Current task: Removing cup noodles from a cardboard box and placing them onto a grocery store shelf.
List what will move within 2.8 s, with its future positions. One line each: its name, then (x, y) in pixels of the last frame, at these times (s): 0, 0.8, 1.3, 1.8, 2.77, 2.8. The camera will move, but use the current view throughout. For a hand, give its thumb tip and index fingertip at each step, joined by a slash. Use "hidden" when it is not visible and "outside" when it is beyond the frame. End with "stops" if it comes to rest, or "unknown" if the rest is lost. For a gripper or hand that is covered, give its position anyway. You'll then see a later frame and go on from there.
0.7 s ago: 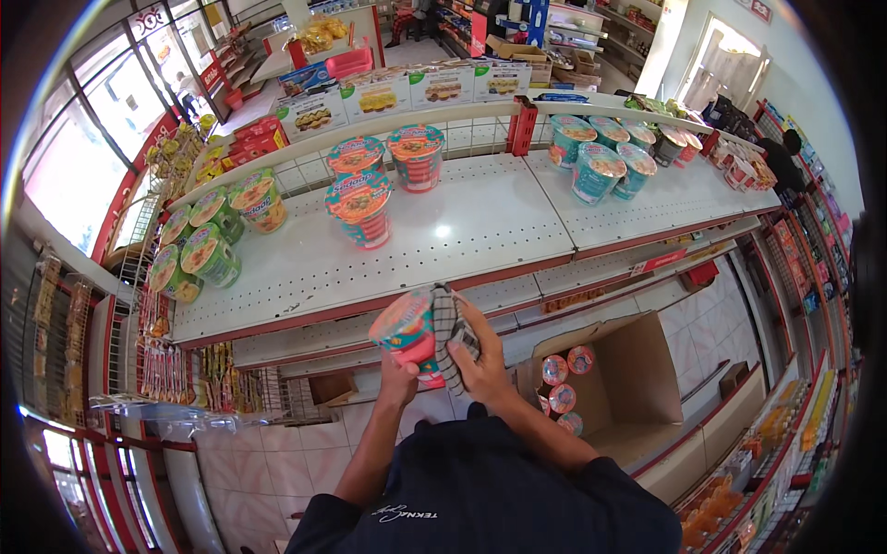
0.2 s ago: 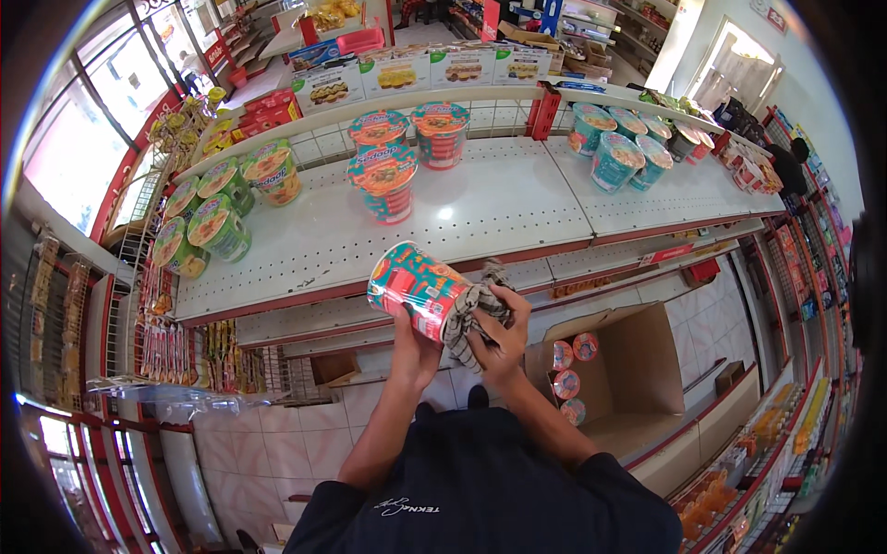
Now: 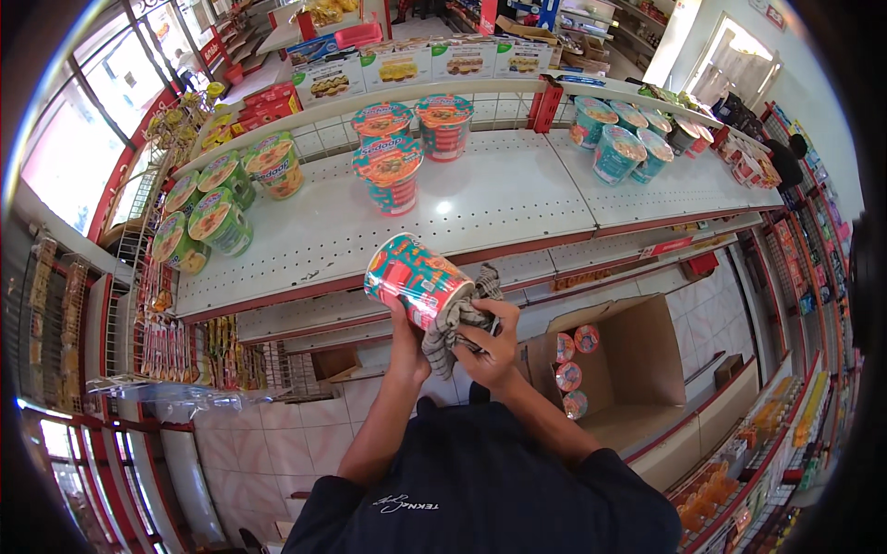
teal and orange noodle cup: (417, 283) (470, 312) (473, 209) (458, 173) (438, 161) (438, 161)
gray checked cloth: (459, 321) (520, 293) (526, 225) (509, 200) (528, 392) (533, 398)
left hand: (388, 298)/(423, 277) (470, 355)/(453, 283) (492, 253)/(443, 203) (470, 236)/(422, 201) (426, 218)/(431, 216) (434, 226)/(438, 225)
right hand: (459, 338)/(461, 320) (512, 290)/(508, 268) (497, 248)/(514, 217) (474, 202)/(480, 163) (522, 370)/(531, 368) (531, 377)/(540, 376)

